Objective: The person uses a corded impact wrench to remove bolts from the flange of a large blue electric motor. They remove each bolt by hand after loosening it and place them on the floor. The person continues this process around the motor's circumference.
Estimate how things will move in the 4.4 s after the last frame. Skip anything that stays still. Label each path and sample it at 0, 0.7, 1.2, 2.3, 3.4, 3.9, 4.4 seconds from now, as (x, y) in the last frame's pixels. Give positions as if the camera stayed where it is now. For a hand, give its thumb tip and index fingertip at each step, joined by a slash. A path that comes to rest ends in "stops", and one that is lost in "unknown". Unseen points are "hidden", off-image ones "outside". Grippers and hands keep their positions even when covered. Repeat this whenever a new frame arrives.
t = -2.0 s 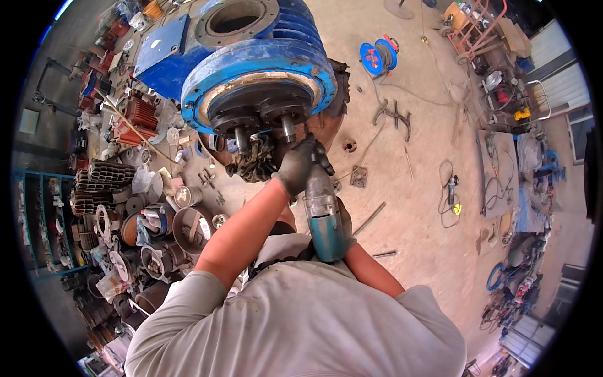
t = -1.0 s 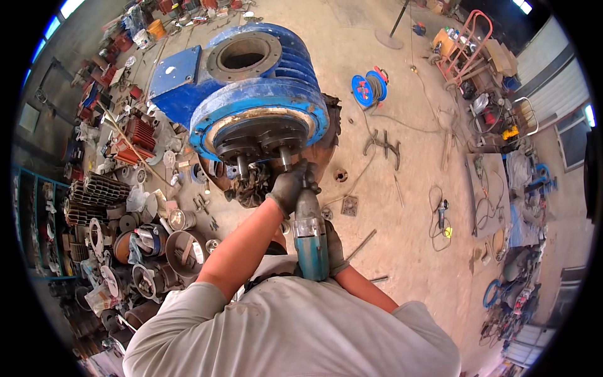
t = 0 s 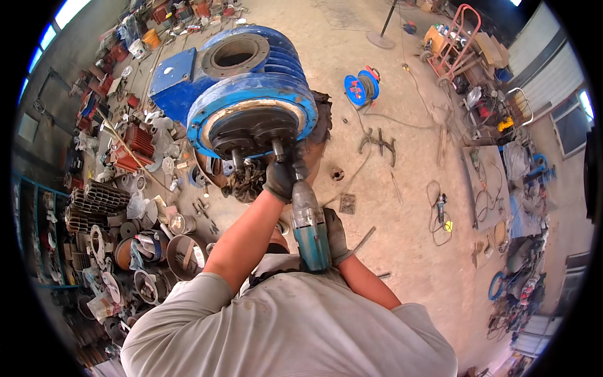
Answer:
teal and grey corded impact wrench: (308, 222) (308, 230) (307, 225) (307, 223) (310, 231) (304, 232) (284, 230)
left hand: (285, 147)/(299, 144) (293, 157)/(305, 149) (298, 155)/(308, 147) (298, 153)/(309, 146) (296, 160)/(310, 163) (296, 175)/(306, 169) (278, 169)/(288, 162)
right hand: (311, 228)/(317, 211) (310, 237)/(317, 217) (310, 232)/(315, 213) (318, 227)/(322, 210) (320, 237)/(320, 225) (316, 234)/(314, 221) (298, 230)/(296, 215)

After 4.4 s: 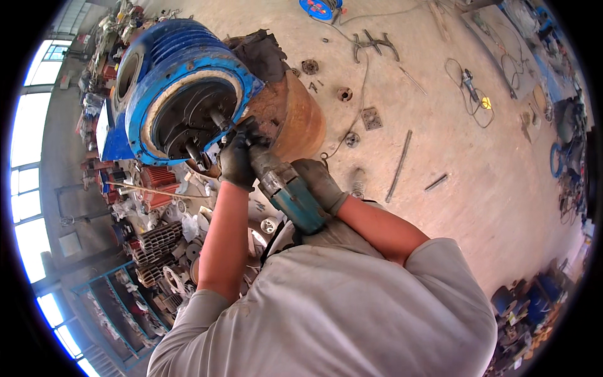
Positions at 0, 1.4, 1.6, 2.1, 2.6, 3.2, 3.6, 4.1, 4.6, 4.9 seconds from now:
teal and grey corded impact wrench: (285, 189) (286, 183) (289, 182) (310, 185) (322, 189) (297, 182) (288, 185) stops
left hand: (244, 132)/(253, 120) (236, 119)/(244, 110) (239, 119)/(246, 109) (266, 127)/(272, 120) (270, 133)/(286, 133) (243, 133)/(256, 124) (234, 130)/(249, 127) (225, 134)/(238, 127) (227, 130)/(243, 127) (228, 128)/(240, 126)
right hand: (302, 181)/(291, 167) (300, 178)/(292, 165) (303, 176)/(296, 164) (321, 184)/(316, 172) (329, 192)/(328, 176) (307, 187)/(300, 163) (294, 182)/(287, 165) (305, 171)/(291, 159) (300, 181)/(289, 166) (305, 182)/(292, 167)

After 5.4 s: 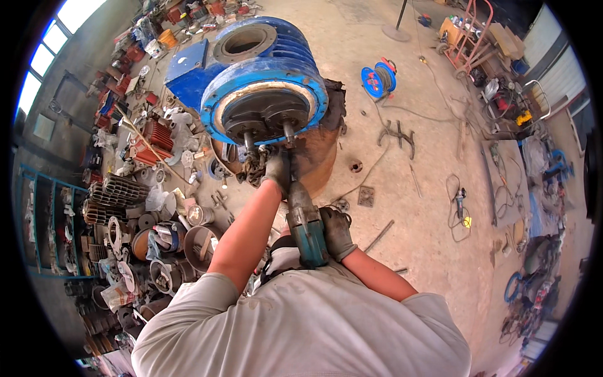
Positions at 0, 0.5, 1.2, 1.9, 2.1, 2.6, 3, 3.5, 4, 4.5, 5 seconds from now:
teal and grey corded impact wrench: (304, 221) (320, 226) (314, 224) (304, 212) (302, 210) (299, 211) (295, 210) (294, 212) (303, 219) (298, 212) (295, 213)
left hand: (286, 145)/(294, 150) (301, 155)/(311, 162) (300, 153)/(305, 165) (283, 149)/(293, 147) (282, 149)/(290, 148) (275, 150)/(291, 151) (274, 141)/(293, 149) (277, 140)/(290, 147) (283, 149)/(295, 156) (279, 142)/(291, 147) (270, 139)/(282, 143)
right hand: (323, 224)/(319, 211) (336, 230)/(332, 219) (332, 228)/(329, 217) (307, 220)/(313, 196) (305, 217)/(310, 196) (320, 211)/(314, 193) (313, 213)/(308, 195) (303, 218)/(305, 199) (312, 223)/(313, 205) (305, 219)/(309, 197) (310, 218)/(309, 197)

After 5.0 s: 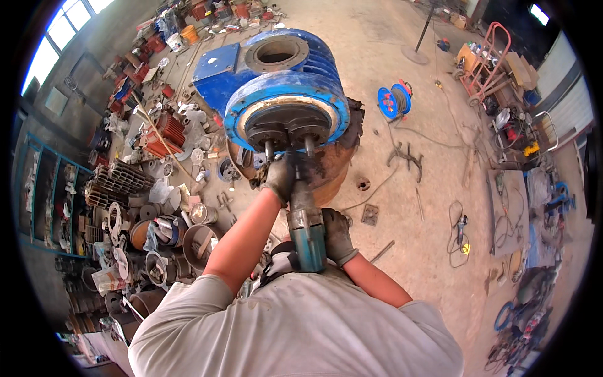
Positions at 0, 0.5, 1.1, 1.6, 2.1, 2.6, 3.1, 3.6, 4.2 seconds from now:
teal and grey corded impact wrench: (305, 224) (310, 237) (320, 246) (319, 241) (328, 234) (333, 221) stops
left hand: (290, 149)/(301, 155) (296, 156)/(307, 162) (315, 178)/(318, 185) (315, 172)/(320, 178) (330, 185)/(339, 187) (330, 166)/(341, 165) (330, 166)/(341, 165) (331, 163)/(341, 162) (332, 155)/(343, 159)
right hand: (319, 231)/(320, 211) (327, 243)/(324, 227) (334, 255)/(334, 243) (336, 251)/(335, 239) (335, 244)/(338, 232) (336, 225)/(335, 214) (337, 218)/(332, 210) (338, 219)/(334, 208) (332, 221)/(332, 209)

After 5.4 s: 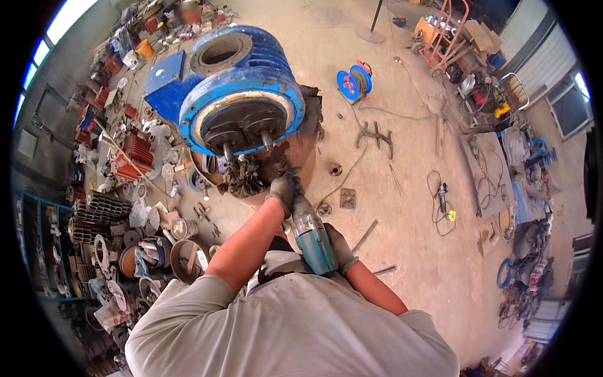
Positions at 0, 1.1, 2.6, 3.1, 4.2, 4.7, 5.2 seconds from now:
teal and grey corded impact wrench: (310, 232) (311, 207) (307, 213) (312, 211) (347, 225) (349, 231) (309, 222)
left hand: (295, 171)/(301, 167) (295, 151)/(308, 148) (290, 143)/(304, 156) (294, 134)/(301, 135) (304, 150)/(311, 153) (286, 173)/(279, 169) (276, 153)/(301, 156)
right hand: (315, 238)/(316, 229) (328, 193)/(302, 197) (317, 198)/(300, 198) (320, 209)/(313, 200) (366, 217)/(345, 216) (362, 226)/(346, 222) (322, 217)/(309, 212)

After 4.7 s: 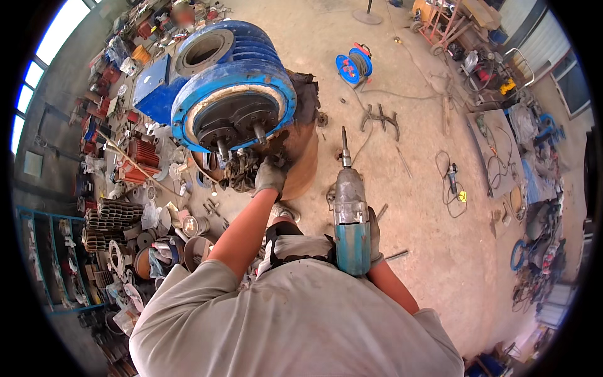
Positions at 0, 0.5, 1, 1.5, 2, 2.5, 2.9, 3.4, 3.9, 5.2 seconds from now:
teal and grey corded impact wrench: (351, 219) (307, 213) (289, 209) (290, 205) (292, 205) (278, 209) (279, 212) (289, 216) (312, 227) (313, 219)
left hand: (286, 163)/(278, 160) (268, 144)/(295, 145) (248, 144)/(272, 145) (251, 137)/(269, 142) (256, 139)/(270, 144) (246, 141)/(262, 141) (249, 141)/(263, 144) (257, 149)/(272, 156) (287, 174)/(296, 171) (291, 163)/(301, 165)
right hand: (364, 212)/(347, 210) (321, 206)/(308, 201) (304, 193)/(286, 195) (304, 190)/(281, 196) (284, 217)/(276, 207) (287, 212)/(286, 190) (285, 219)/(284, 195) (297, 223)/(295, 203) (318, 230)/(316, 220) (326, 216)/(319, 212)

